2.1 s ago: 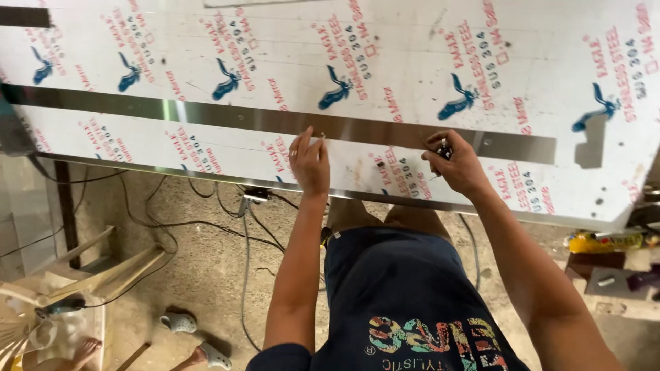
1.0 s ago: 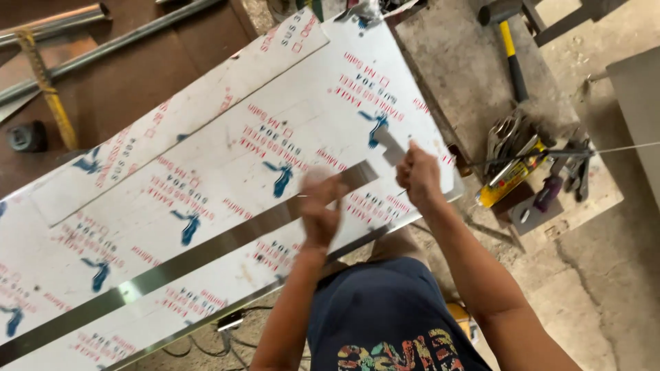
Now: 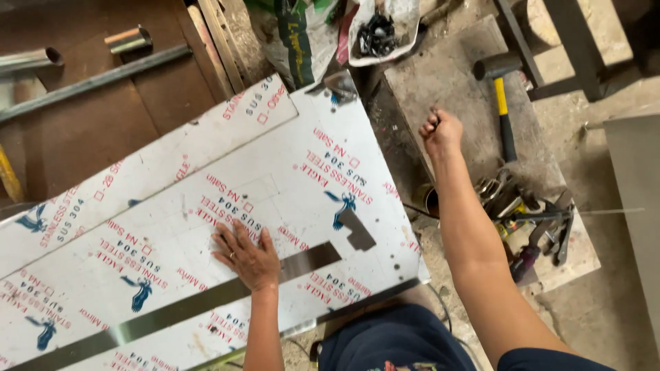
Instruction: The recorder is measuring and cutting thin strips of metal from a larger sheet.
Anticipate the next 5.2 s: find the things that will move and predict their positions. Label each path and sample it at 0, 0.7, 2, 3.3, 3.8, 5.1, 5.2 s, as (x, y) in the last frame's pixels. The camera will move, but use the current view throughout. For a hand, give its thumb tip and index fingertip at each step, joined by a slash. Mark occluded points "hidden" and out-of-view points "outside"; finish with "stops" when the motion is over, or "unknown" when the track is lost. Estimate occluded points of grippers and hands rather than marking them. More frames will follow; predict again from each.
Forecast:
strip of white and black protective film: (336, 93) (336, 93) (336, 93) (354, 117) (336, 127) (323, 122) (323, 120)
left hand: (265, 230)/(235, 219) (298, 237)/(278, 226) (441, 238)/(446, 225) (342, 117)/(339, 119) (338, 127)/(337, 125) (231, 155)/(201, 154) (230, 154)/(200, 153)
right hand: (441, 109)/(436, 105) (422, 247)/(422, 245) (447, 237)/(453, 221) (368, 115)/(373, 112) (332, 108)/(335, 102) (302, 92)/(301, 93) (308, 107)/(310, 110)

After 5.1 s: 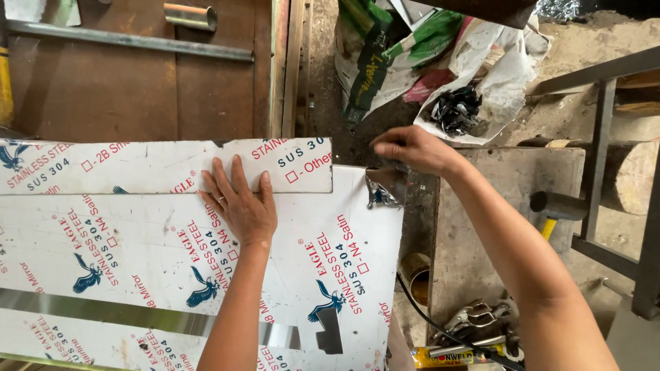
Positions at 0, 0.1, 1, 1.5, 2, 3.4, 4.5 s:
strip of white and black protective film: (382, 192) (383, 190) (384, 189) (382, 190) (384, 192) (387, 198) (406, 200)
left hand: (267, 176)/(237, 158) (267, 176)/(236, 157) (266, 175)/(236, 157) (263, 177)/(232, 160) (261, 177)/(229, 160) (279, 172)/(250, 153) (401, 212)/(399, 199)
right hand: (377, 151)/(374, 147) (374, 165)/(373, 165) (373, 161)/(375, 163) (371, 164)/(375, 167) (365, 134)/(371, 143) (385, 209)/(394, 217) (426, 203)/(432, 201)

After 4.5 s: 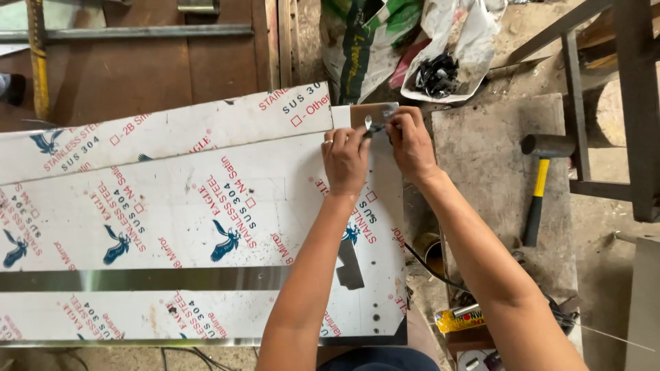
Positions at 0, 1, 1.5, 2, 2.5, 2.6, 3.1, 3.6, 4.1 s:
left hand: (371, 138)/(367, 126) (359, 115)/(353, 117) (348, 121)/(345, 123) (357, 126)/(352, 127) (362, 125)/(359, 125) (363, 130)/(360, 131) (356, 125)/(351, 125) (354, 124)/(353, 129) (360, 128)/(353, 130)
right hand: (390, 124)/(395, 120) (438, 119)/(433, 132) (390, 121)/(392, 117) (393, 128)/(398, 126) (389, 133)/(389, 128) (389, 135)/(388, 130) (386, 127)/(393, 125) (391, 121)/(392, 129) (373, 132)/(380, 132)

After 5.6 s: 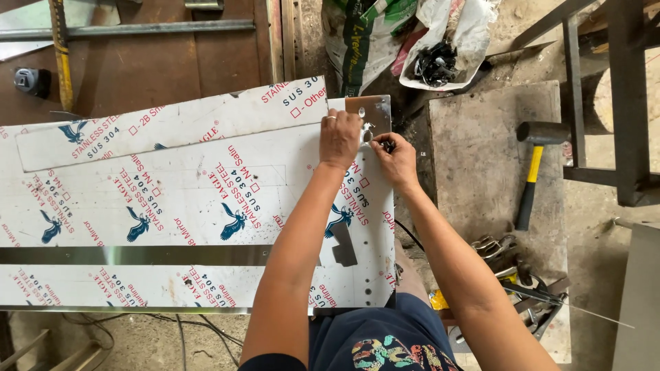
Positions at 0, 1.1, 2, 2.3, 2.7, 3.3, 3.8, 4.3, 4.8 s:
strip of white and black protective film: (375, 139) (371, 146) (359, 154) (362, 171) (358, 185) (367, 221) (377, 268) (396, 319) outside
left hand: (355, 120)/(352, 123) (355, 143)/(351, 140) (345, 156)/(348, 152) (344, 180)/(348, 171) (343, 197)/(348, 186) (354, 235)/(355, 227) (368, 292)/(369, 285) (386, 352)/(388, 345) outside
right hand: (373, 143)/(375, 141) (373, 146)/(377, 144) (367, 155)/(365, 152) (369, 176)/(368, 170) (369, 193)/(366, 187) (379, 232)/(378, 226) (396, 293)/(393, 285) (417, 348)/(416, 340) outside

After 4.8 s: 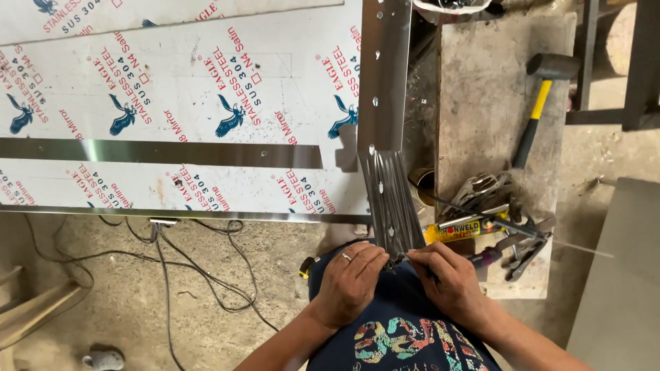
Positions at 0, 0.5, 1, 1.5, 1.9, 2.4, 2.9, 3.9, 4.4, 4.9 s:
strip of white and black protective film: (393, 218) (373, 270) (340, 337) outside outside (350, 262) (348, 212) (333, 185) (363, 211) (326, 197)
left hand: (379, 263)/(385, 251) (351, 324)/(356, 314) outside outside (324, 345)/(332, 303) (337, 243)/(354, 244) (342, 198)/(352, 207) (343, 173)/(339, 180) (362, 190)/(369, 199) (325, 182)/(331, 194)
right hand: (414, 265)/(412, 253) (388, 323)/(388, 315) outside outside (442, 368)/(423, 367) (346, 244)/(350, 235) (366, 180)/(368, 173) (383, 168)/(390, 163) (361, 223)/(364, 216) (389, 175)/(396, 170)

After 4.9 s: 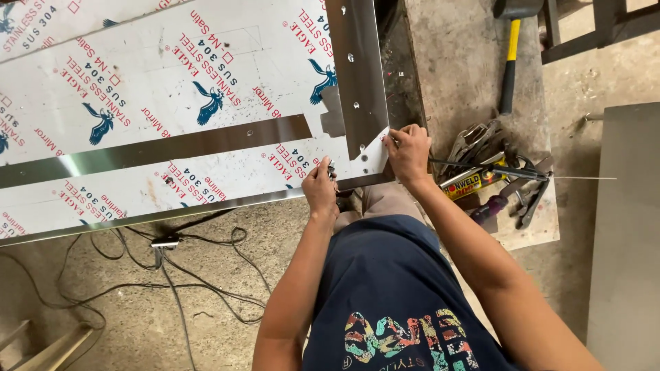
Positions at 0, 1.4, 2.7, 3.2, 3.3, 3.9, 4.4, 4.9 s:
strip of white and black protective film: (330, 172) (370, 168) (339, 180) (348, 174) (353, 173) (361, 176) (351, 180) (343, 183)
left hand: (325, 158)/(333, 169) (371, 176)/(375, 171) (346, 175)/(339, 177) (351, 174)/(346, 168) (358, 172)/(354, 169) (362, 175)/(360, 171) (357, 175)/(353, 175) (351, 175)/(346, 176)
right hand: (385, 139)/(390, 133) (406, 160)/(406, 150) (369, 154)/(374, 152) (370, 166)/(367, 158) (369, 167)/(367, 161) (368, 174)/(373, 169) (368, 165)/(369, 159) (371, 168)/(375, 160)

